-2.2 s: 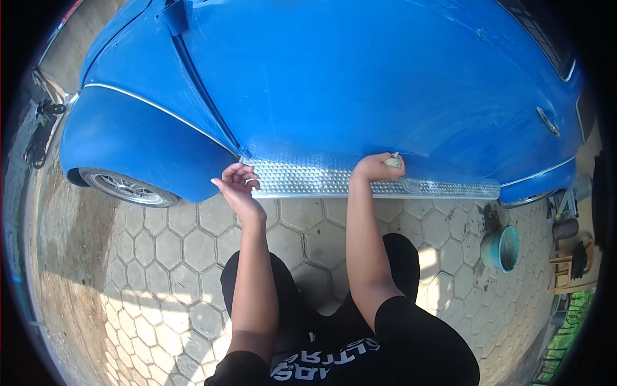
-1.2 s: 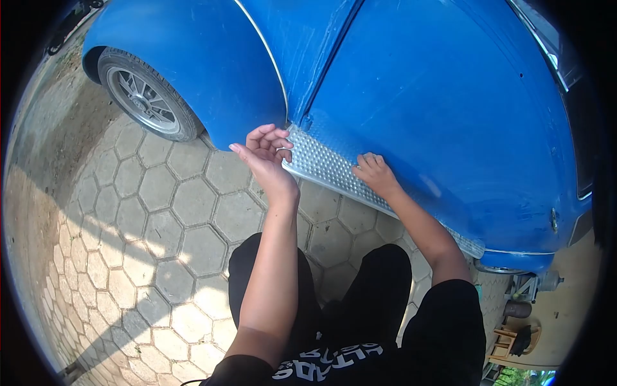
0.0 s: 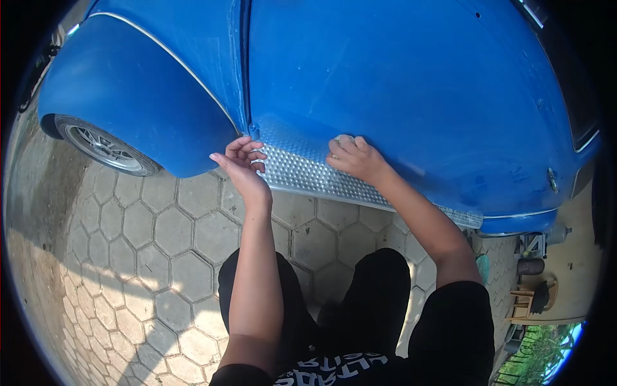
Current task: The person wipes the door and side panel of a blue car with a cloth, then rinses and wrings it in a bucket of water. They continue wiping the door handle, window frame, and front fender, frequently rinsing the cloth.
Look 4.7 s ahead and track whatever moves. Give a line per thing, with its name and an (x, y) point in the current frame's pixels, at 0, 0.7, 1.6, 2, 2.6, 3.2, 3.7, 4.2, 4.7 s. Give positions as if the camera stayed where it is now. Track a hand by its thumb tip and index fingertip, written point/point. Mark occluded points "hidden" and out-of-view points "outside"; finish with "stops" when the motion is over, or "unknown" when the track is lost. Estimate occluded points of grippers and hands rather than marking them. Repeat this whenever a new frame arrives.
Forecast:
pale green wiping cloth: (344, 140) (323, 122) (414, 154) (237, 83) (455, 188) (465, 194) (508, 188) (493, 178) (523, 176)
left hand: (210, 153)/(250, 140) (198, 167)/(237, 148) (230, 144)/(267, 137) (229, 150)/(263, 144) (370, 194)/(357, 186) (442, 114)/(447, 78) (439, 116)/(445, 78) unknown
right hand: (336, 152)/(340, 156) (319, 135)/(320, 139) (409, 160)/(411, 164) (243, 86)/(242, 86) (448, 189)/(447, 189) (463, 190)/(470, 192) (507, 180)/(514, 186) (489, 169)/(501, 172) (518, 162)/(531, 161)

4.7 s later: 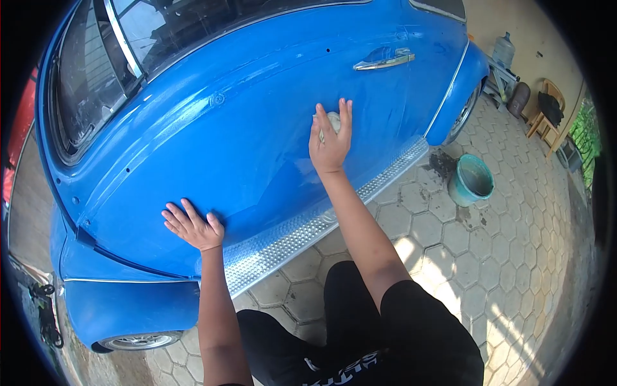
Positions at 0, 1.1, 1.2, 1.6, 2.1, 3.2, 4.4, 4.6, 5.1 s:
pale green wiping cloth: (330, 124) (348, 133) (372, 100) (298, 134) hidden (213, 184) (145, 159) (177, 258) (109, 213)
right hand: (313, 121)/(314, 106) (333, 133)/(342, 121) (361, 94)/(382, 84) (282, 147)/(280, 136) (255, 218)/(249, 218) (211, 192)/(201, 188) (145, 170)/(130, 159) (187, 266)/(179, 267) (111, 214)/(96, 213)

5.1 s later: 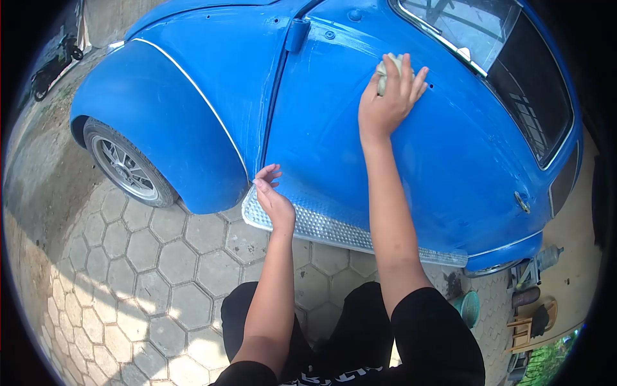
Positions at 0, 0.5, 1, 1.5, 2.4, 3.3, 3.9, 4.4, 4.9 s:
pale green wiping cloth: (388, 72) (318, 52) (279, 44) (244, 41) (242, 171) (225, 104) (209, 121) (359, 195) (475, 264)
left hand: (255, 179)/(274, 166) (209, 188)/(232, 170) (193, 213)/(211, 189) (163, 215)/(182, 189) (159, 213)/(180, 184) (162, 205)/(186, 179) (169, 202)/(195, 176) (203, 204)/(227, 183) (358, 187)/(363, 192)
right hand: (378, 73)/(383, 56) (319, 60)/(315, 40) (270, 190)/(262, 177) (242, 57)/(240, 35) (248, 182)/(245, 174) (234, 108)/(233, 106) (216, 125)/(215, 118) (247, 174)/(247, 171) (485, 262)/(486, 251)

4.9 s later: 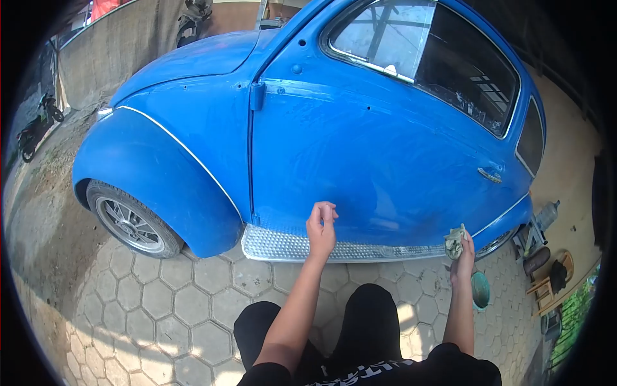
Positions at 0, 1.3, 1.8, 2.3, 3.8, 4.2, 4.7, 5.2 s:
pale green wiping cloth: (454, 242) (483, 137) (476, 231) (575, 264) (481, 118) (441, 108) (472, 133) (485, 160)
left hand: (327, 204)/(334, 207) (411, 197)/(391, 191) (518, 212)/(502, 210) (560, 217)/(550, 223) (369, 84)/(346, 100) (376, 63)/(350, 98) (415, 104)/(388, 118) (469, 178)/(458, 199)
right hand: (463, 237)/(462, 227) (480, 138)/(487, 137) (484, 226)/(474, 230) (582, 266)/(573, 261) (477, 120)/(485, 116) (445, 120)/(442, 104) (467, 135)/(475, 131) (482, 161)/(487, 162)

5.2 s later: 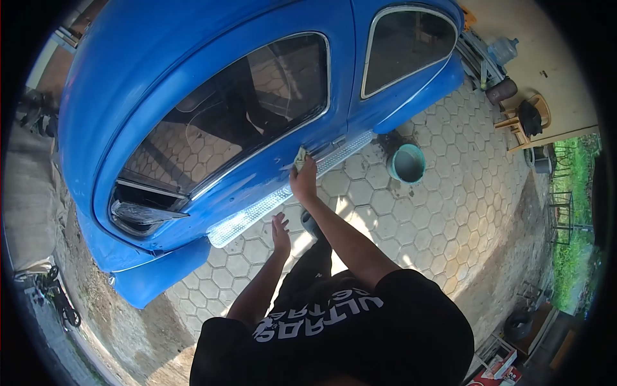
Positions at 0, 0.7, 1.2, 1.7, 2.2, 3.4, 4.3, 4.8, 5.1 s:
pale green wiping cloth: (301, 158) (328, 152) (326, 147) (325, 148) (305, 162) (317, 173) (329, 184) (324, 160) (318, 155)
left hand: (273, 216)/(282, 213) (310, 197)/(316, 201) (285, 201)/(295, 203) (298, 191)/(308, 194) (304, 186)/(313, 189) (301, 201)/(304, 202) (334, 196)/(326, 183) (329, 170)/(316, 155) (323, 162)/(314, 155)
right hand: (295, 167)/(307, 155) (328, 159)/(339, 150) (315, 154)/(328, 145) (325, 159)/(329, 148) (301, 169)/(309, 158) (315, 181)/(319, 165) (334, 172)/(334, 173) (329, 145)/(333, 147) (317, 145)/(319, 149)

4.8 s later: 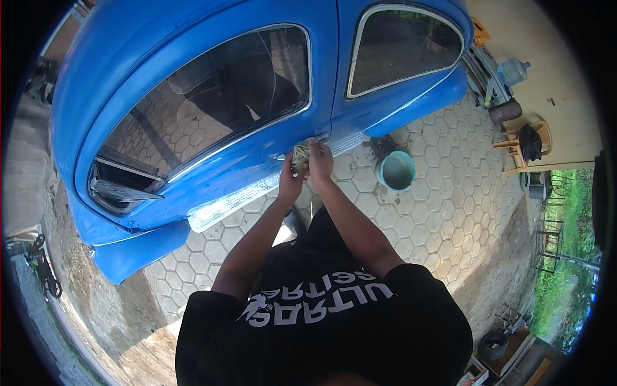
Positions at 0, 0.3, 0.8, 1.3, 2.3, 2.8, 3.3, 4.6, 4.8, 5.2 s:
pale green wiping cloth: (302, 156) (297, 150) (292, 156) (301, 163) (285, 164) (306, 146) (302, 155) (299, 147) stops
left hand: (306, 168)/(294, 151) (301, 159)/(293, 151) (292, 164)/(287, 156) (303, 183)/(293, 167) (295, 175)/(278, 159) (305, 164)/(301, 149) (303, 161)/(301, 153) (297, 157)/(289, 146) stops
right hand: (309, 142)/(314, 144) (297, 140)/(300, 145) (295, 142)/(293, 148) (304, 154)/(302, 157) (292, 148)/(285, 155) (301, 142)/(316, 139) (297, 148)/(309, 146) (297, 146)/(308, 141) (300, 143)/(298, 145) (295, 144)/(293, 151)

